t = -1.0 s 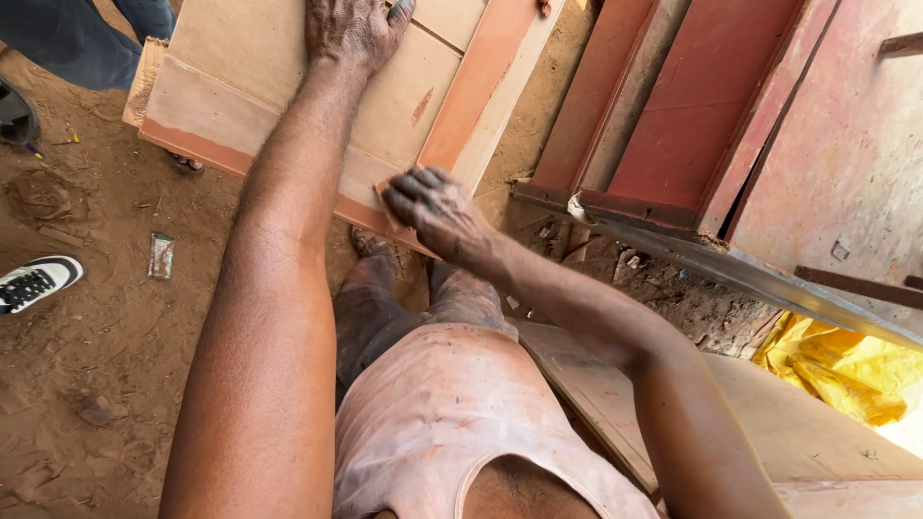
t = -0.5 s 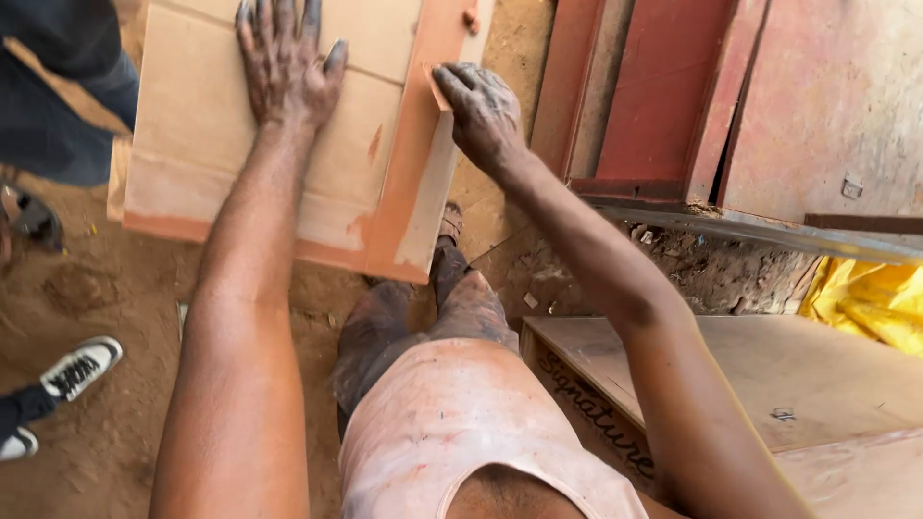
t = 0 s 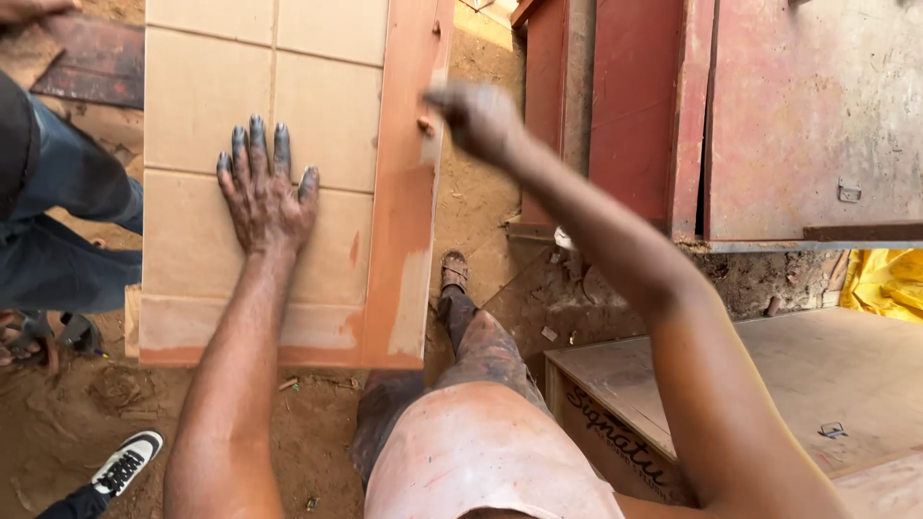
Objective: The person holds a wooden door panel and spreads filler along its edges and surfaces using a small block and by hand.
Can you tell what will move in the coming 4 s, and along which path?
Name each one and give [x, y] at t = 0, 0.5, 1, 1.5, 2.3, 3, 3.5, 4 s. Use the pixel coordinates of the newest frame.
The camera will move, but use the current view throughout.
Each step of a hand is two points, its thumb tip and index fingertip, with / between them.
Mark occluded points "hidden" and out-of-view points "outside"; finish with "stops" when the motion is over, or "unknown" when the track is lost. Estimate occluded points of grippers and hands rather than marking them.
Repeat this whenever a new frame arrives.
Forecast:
small flat filler-coated scraper: [431, 104] [422, 150] [413, 194] [423, 205] [434, 64] [434, 45] [417, 293] [462, 293]
right hand: [446, 105]/[423, 102] outside [429, 184]/[417, 197] [446, 217]/[409, 209] [474, 85]/[438, 57] [443, 33]/[436, 47] [436, 286]/[411, 274] [475, 286]/[451, 271]

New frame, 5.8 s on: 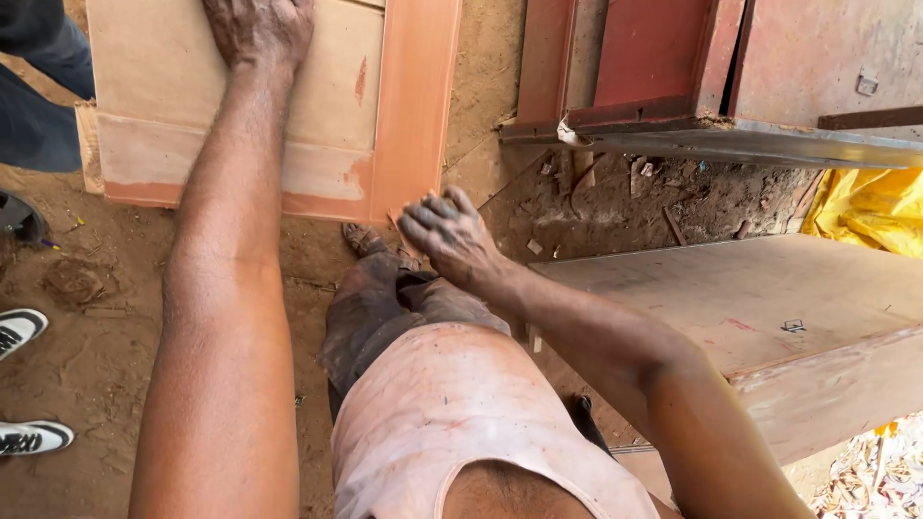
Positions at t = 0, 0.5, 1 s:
small flat filler-coated scraper: [405, 228] [423, 214] [445, 161]
right hand: [423, 224]/[400, 209] [452, 216]/[423, 198] [442, 177]/[432, 151]

